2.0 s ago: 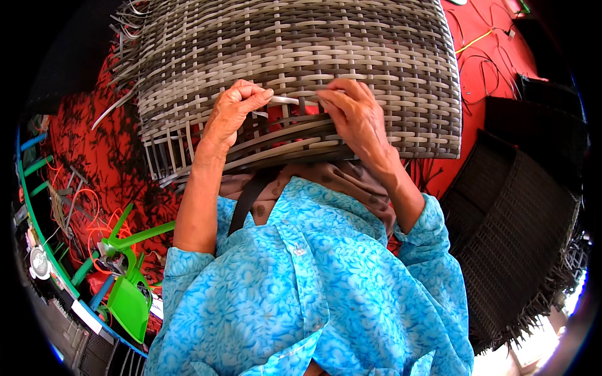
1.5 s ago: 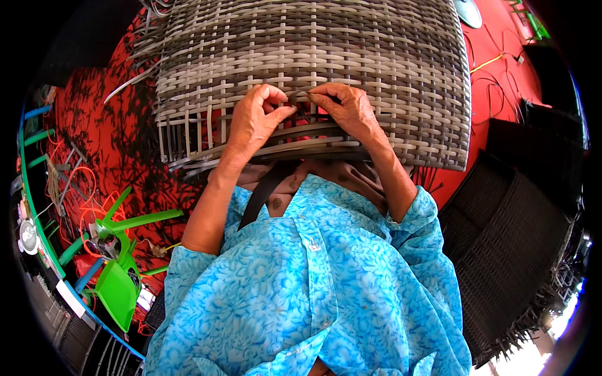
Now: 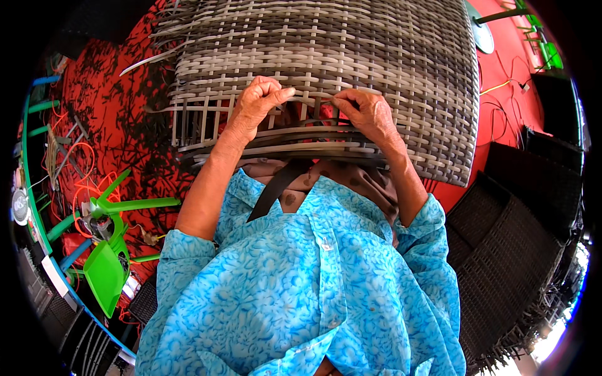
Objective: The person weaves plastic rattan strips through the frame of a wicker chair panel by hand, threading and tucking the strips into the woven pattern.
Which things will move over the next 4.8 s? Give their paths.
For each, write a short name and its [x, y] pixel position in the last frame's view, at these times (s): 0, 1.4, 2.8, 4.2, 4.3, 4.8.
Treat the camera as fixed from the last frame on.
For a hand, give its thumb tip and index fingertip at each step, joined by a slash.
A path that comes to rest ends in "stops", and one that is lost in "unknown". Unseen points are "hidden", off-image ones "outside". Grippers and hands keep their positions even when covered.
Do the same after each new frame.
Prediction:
light grey plastic rattan strip: [301, 97] [287, 92] [259, 95] [267, 104] [266, 103] [262, 99]
left hand: [290, 91]/[278, 100] [265, 75]/[263, 84] [241, 110]/[240, 106] [249, 102]/[248, 100] [246, 98]/[243, 96] [238, 96]/[238, 93]
right hand: [337, 98]/[338, 96] [325, 92]/[324, 81] [306, 86]/[303, 79] [303, 141]/[295, 133] [303, 143]/[295, 135] [304, 136]/[299, 126]

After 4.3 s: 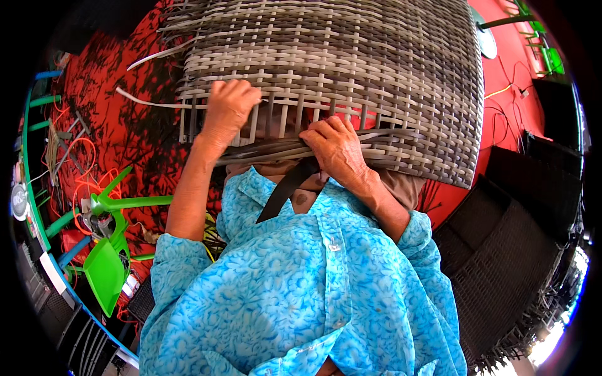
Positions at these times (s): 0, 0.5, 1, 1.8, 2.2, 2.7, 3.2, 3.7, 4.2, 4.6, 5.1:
light grey plastic rattan strip: [277, 102] [273, 97] [203, 103] [187, 94] [213, 101] stops
left hand: [257, 95]/[255, 93] [249, 93]/[250, 90] [187, 93]/[179, 91] [114, 81]/[117, 82] [251, 114]/[244, 97] [260, 129]/[251, 107] [258, 129]/[250, 108] [256, 129]/[250, 112] [254, 128]/[250, 117] stops
right hand: [314, 143]/[306, 135] [316, 135]/[311, 126] [290, 106]/[279, 94] [295, 107]/[278, 94] [295, 109]/[279, 94] [297, 130]/[289, 109] [297, 144]/[293, 122] [295, 143]/[291, 122] stops

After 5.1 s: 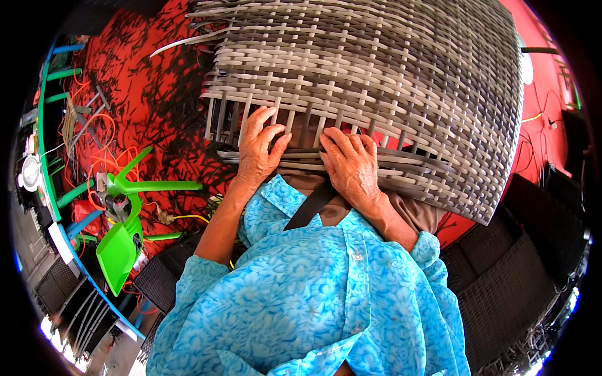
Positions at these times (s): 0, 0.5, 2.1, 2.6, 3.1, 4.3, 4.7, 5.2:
left hand: [287, 133]/[282, 124] [300, 136]/[295, 117] [374, 159]/[375, 154] [376, 144]/[380, 138] [370, 137]/[375, 126] [366, 135]/[371, 123] stops
right hand: [326, 153]/[326, 135] [334, 170]/[335, 145] [398, 171]/[409, 154] unknown

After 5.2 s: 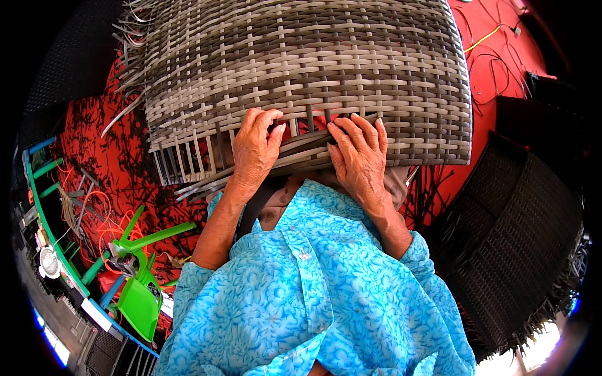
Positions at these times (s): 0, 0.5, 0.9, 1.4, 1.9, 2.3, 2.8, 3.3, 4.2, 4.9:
dark grey-brown plastic rattan strip: hidden hidden hidden [304, 142] [304, 134] [304, 131] [318, 106] [315, 112] [322, 104] [364, 72]
left hand: [284, 124]/[280, 113] [283, 124]/[279, 114] [302, 123]/[301, 111] [303, 139]/[303, 132] [300, 140]/[301, 133] [297, 136]/[298, 124] [300, 117]/[312, 97] [308, 116]/[304, 108] [322, 95]/[321, 96] [348, 48]/[356, 59]

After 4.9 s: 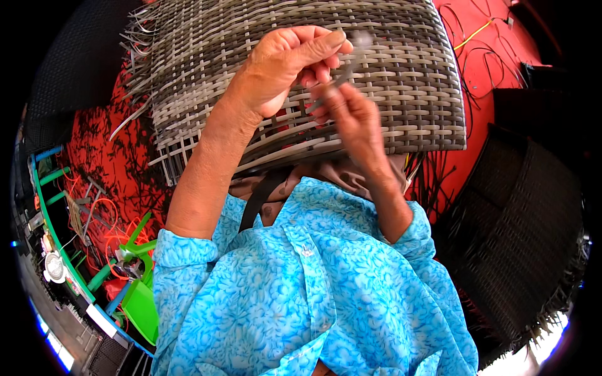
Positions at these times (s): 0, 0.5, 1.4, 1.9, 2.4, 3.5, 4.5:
dark grey-brown plastic rattan strip: [350, 62] [278, 68] [244, 67] [306, 49] [363, 48] [404, 69] [403, 44]
left hand: [331, 40]/[341, 51] outside [213, 74]/[217, 54] [181, 97]/[179, 91] [267, 88]/[262, 80] [291, 117]/[294, 114] [268, 118]/[269, 122]
right hand: [326, 89]/[316, 87] [422, 39]/[395, 19] [266, 83]/[254, 49] [421, 53]/[418, 40] [331, 84]/[317, 71] [320, 107]/[329, 109] [294, 146]/[298, 142]

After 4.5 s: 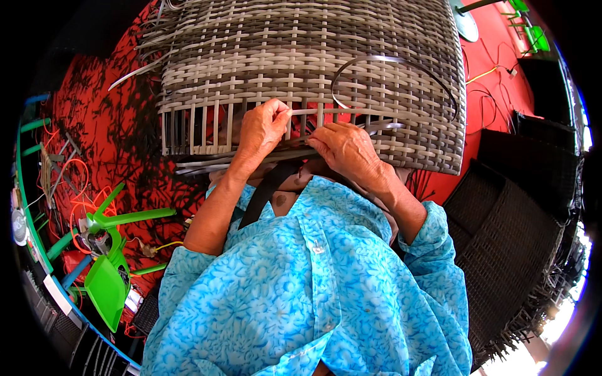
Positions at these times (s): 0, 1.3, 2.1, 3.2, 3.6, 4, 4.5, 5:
dark grey-brown plastic rattan strip: [433, 77] [411, 69] [406, 65] [376, 51] [375, 51] [367, 48] [363, 48] [357, 50]
left hand: [290, 108]/[287, 112] [264, 102]/[265, 106] [253, 111]/[257, 110] [208, 112]/[211, 116] [204, 116]/[210, 109] [193, 116]/[197, 119] [197, 117]/[198, 117] [183, 123]/[189, 118]
right hand: [313, 141]/[317, 138] [289, 100]/[289, 88] [269, 109]/[273, 104] [229, 108]/[231, 100] [226, 109]/[234, 111] [216, 110]/[220, 105] [217, 105]/[219, 99] [204, 116]/[212, 119]

